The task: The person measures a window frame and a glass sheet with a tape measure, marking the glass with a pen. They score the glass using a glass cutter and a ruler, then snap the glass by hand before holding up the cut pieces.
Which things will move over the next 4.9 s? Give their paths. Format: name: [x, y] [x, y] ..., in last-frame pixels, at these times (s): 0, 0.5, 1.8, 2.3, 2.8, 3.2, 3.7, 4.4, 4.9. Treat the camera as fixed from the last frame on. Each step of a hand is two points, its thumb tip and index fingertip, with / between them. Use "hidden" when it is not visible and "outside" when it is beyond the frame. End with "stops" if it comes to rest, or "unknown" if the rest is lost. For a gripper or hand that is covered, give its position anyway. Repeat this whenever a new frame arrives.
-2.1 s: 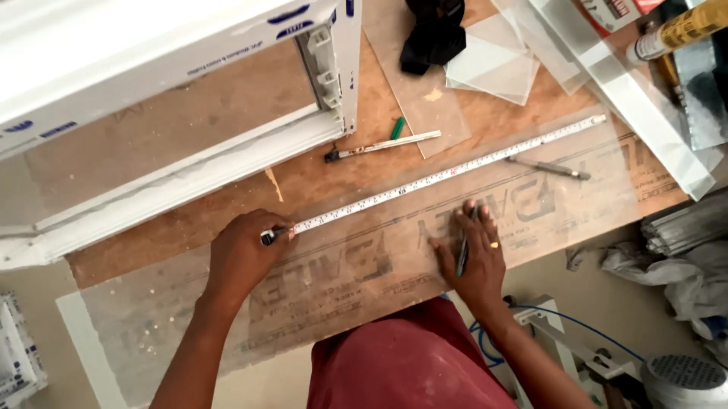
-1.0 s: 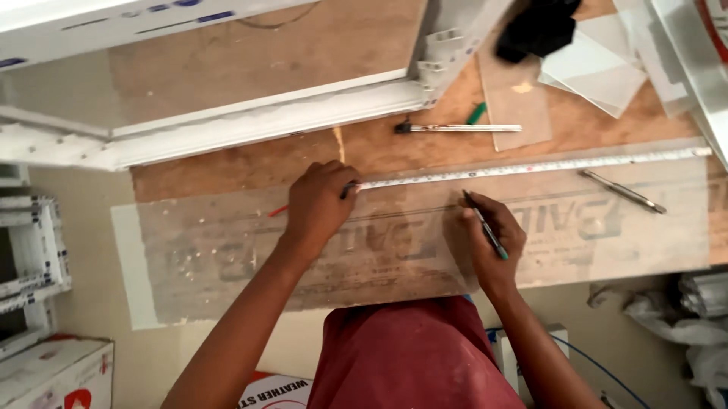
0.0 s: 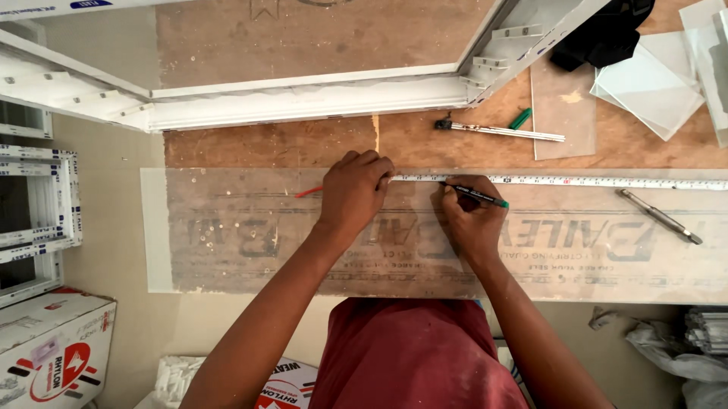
white tape measure: [378, 180] [380, 179] [308, 213] [320, 260] [423, 341] outside [713, 408] [727, 377] outside
marker pen with green end: [475, 194] [474, 194] [515, 303] [593, 282] [677, 297] outside outside outside outside
dark metal rod-shaped tool: [661, 216] [661, 216] [661, 216] [661, 216] outside outside outside stops
left hand: [387, 177]/[387, 177] [388, 176]/[388, 178] [334, 229]/[336, 216] [341, 258]/[338, 249] [441, 331]/[431, 327] [614, 400]/[600, 403] [718, 399]/[711, 399] outside/[722, 371] outside/[727, 362]
right hand: [448, 188]/[451, 183] [447, 189]/[448, 183] [509, 273]/[507, 259] [577, 257]/[589, 244] [660, 277]/[667, 257] outside outside outside outside

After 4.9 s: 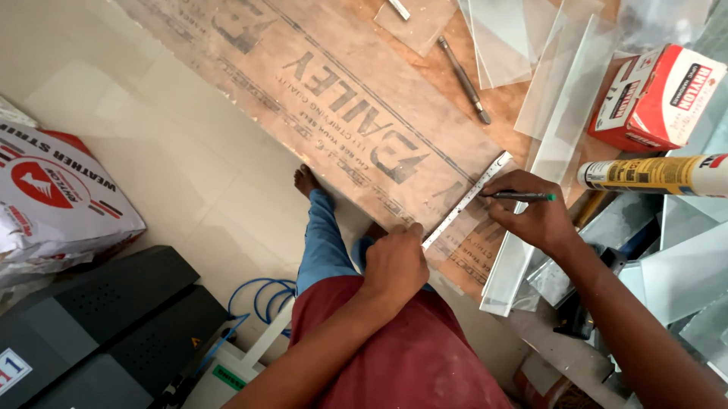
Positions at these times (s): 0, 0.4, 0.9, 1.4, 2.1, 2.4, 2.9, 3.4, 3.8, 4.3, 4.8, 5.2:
white tape measure: [416, 250] [419, 250] [420, 250] [420, 252] [418, 249] [418, 248] [418, 243] [269, 184] [115, 81] [38, 13] outside [12, 0]
marker pen with green end: [518, 195] [516, 195] [518, 195] [518, 197] [476, 234] [476, 234] [547, 203] [545, 134] [306, 39] outside outside outside
left hand: [415, 251]/[416, 243] [417, 251]/[417, 242] [418, 252]/[420, 241] [418, 251]/[418, 241] [416, 249]/[418, 240] [416, 248]/[418, 239] [416, 243]/[416, 235] [278, 177]/[274, 174] [121, 72]/[115, 72] [43, 9]/[37, 8] outside outside
right hand: [492, 206]/[488, 192] [492, 207]/[488, 192] [494, 210]/[489, 193] [492, 213]/[487, 196] [456, 248]/[449, 230] [457, 250]/[449, 229] [503, 207]/[502, 194] [502, 123]/[509, 114] [283, 35]/[288, 27] outside outside outside

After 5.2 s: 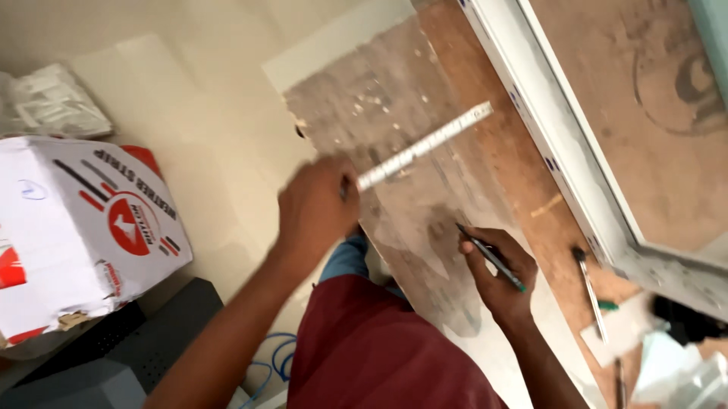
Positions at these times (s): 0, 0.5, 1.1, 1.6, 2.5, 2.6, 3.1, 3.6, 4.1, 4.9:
white tape measure: [346, 189] [447, 354] [482, 393] [482, 394] [480, 392] [480, 391] [479, 389] [478, 388] [478, 389] [466, 345]
marker pen with green end: [491, 257] [551, 385] outside [600, 374] [589, 373] [589, 373] [584, 379] [540, 394] [541, 395] [555, 385]
left hand: [350, 186]/[352, 185] [450, 351]/[450, 336] [483, 393]/[482, 388] [480, 394]/[484, 386] [480, 391]/[482, 385] [479, 390]/[482, 385] [479, 391]/[484, 379] [478, 390]/[483, 379] [478, 389]/[484, 378] [468, 342]/[470, 333]
right hand: [464, 246]/[468, 232] [520, 366]/[519, 358] outside/[560, 407] [574, 369]/[574, 357] [564, 371]/[562, 359] [564, 372]/[562, 361] [552, 377]/[551, 366] [520, 396]/[516, 382] [519, 396]/[516, 384] [530, 378]/[528, 368]

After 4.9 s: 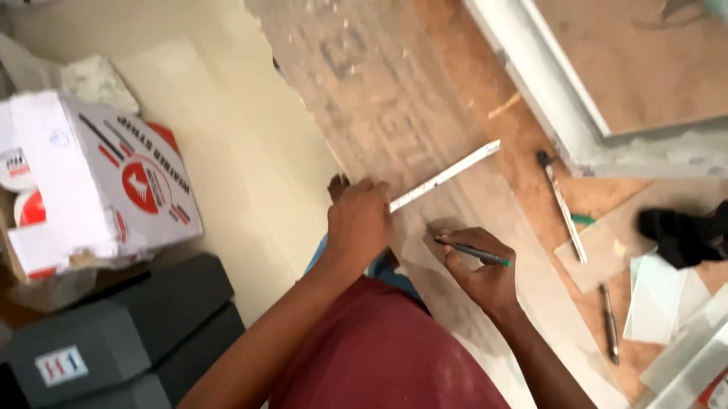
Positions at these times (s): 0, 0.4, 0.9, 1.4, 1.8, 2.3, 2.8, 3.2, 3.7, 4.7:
white tape measure: [381, 210] [370, 194] [370, 188] [369, 187] [369, 187] [368, 188] [370, 187] [369, 187] [369, 188] [215, 8]
marker pen with green end: [473, 251] [500, 184] [492, 152] [483, 157] [476, 157] [475, 157] [432, 182] [426, 181] [427, 180] [330, 30]
left hand: [383, 207]/[385, 198] [373, 189]/[373, 183] [371, 187]/[374, 177] [371, 187]/[374, 176] [371, 187]/[374, 175] [370, 188]/[375, 175] [373, 190]/[374, 177] [374, 190]/[374, 177] [372, 190]/[375, 176] [215, 6]/[216, 5]
right hand: [449, 248]/[446, 236] [473, 184]/[475, 172] [469, 155]/[466, 141] [456, 158]/[457, 147] [454, 161]/[452, 149] [453, 164]/[451, 152] [411, 186]/[407, 173] [408, 187]/[404, 174] [408, 186]/[405, 175] [308, 34]/[307, 25]

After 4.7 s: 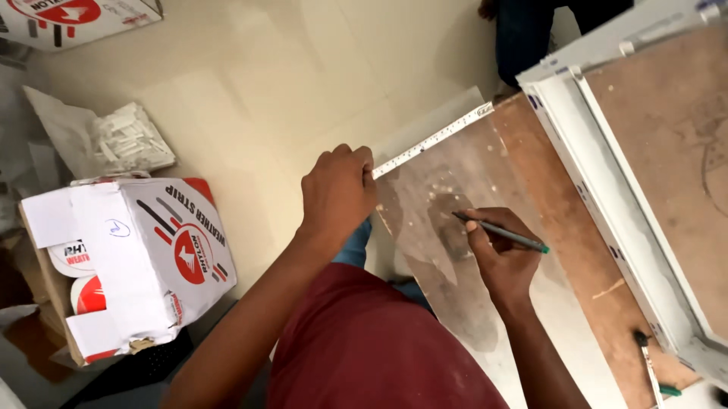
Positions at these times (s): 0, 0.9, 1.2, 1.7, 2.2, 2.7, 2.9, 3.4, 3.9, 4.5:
white tape measure: [365, 177] [351, 162] [349, 160] [349, 159] [348, 160] [346, 163] [346, 163] [347, 164] [347, 164] [348, 147]
marker pen with green end: [502, 232] [477, 141] [482, 134] [478, 135] [473, 145] [432, 162] [419, 170] [424, 168] [426, 170] [530, 263]
left hand: [366, 176]/[366, 173] [361, 167]/[363, 161] [360, 169]/[363, 161] [359, 169]/[362, 161] [360, 169]/[364, 162] [360, 172]/[363, 163] [360, 174]/[363, 162] [360, 175]/[364, 161] [361, 176]/[365, 160] [376, 147]/[370, 141]
right hand: [471, 225]/[471, 214] [453, 145]/[451, 133] [455, 140]/[453, 130] [454, 141]/[450, 129] [443, 152]/[441, 140] [410, 167]/[404, 153] [401, 173]/[394, 159] [403, 172]/[397, 158] [405, 173]/[399, 160] [511, 243]/[508, 231]

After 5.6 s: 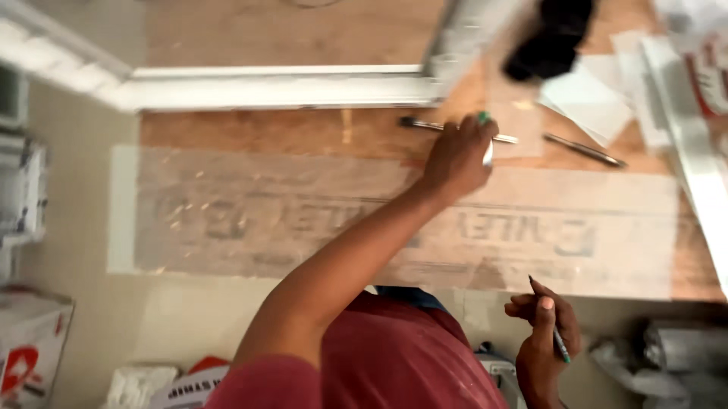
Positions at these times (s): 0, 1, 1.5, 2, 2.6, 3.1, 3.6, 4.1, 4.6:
white tape measure: [486, 153] [528, 114] stops
marker pen with green end: [551, 320] [645, 316] [686, 279] [632, 267] [538, 262] [494, 178] [448, 64] stops
green pen cap: [482, 117] [484, 110] [532, 210] [531, 239] [485, 257] [475, 201] [442, 80] stops
silver glass cutter with black head: [455, 130] [455, 130] [455, 130] [455, 130] [455, 130] [455, 130] [437, 139] [517, 179] [598, 138]
left hand: [483, 163]/[491, 133] [462, 116]/[472, 105] [503, 217]/[507, 202] [496, 241]/[505, 231] [472, 266]/[473, 258] [444, 263]/[434, 223] [402, 269]/[394, 242] [410, 263]/[405, 237] [413, 268]/[407, 242]
right hand: [547, 299]/[533, 284] [582, 290]/[592, 282] [562, 257]/[555, 240] [532, 254]/[533, 243] [479, 266]/[482, 257] [476, 181]/[489, 160] [443, 145]/[445, 136] [521, 191]/[530, 178] [594, 159]/[611, 147]

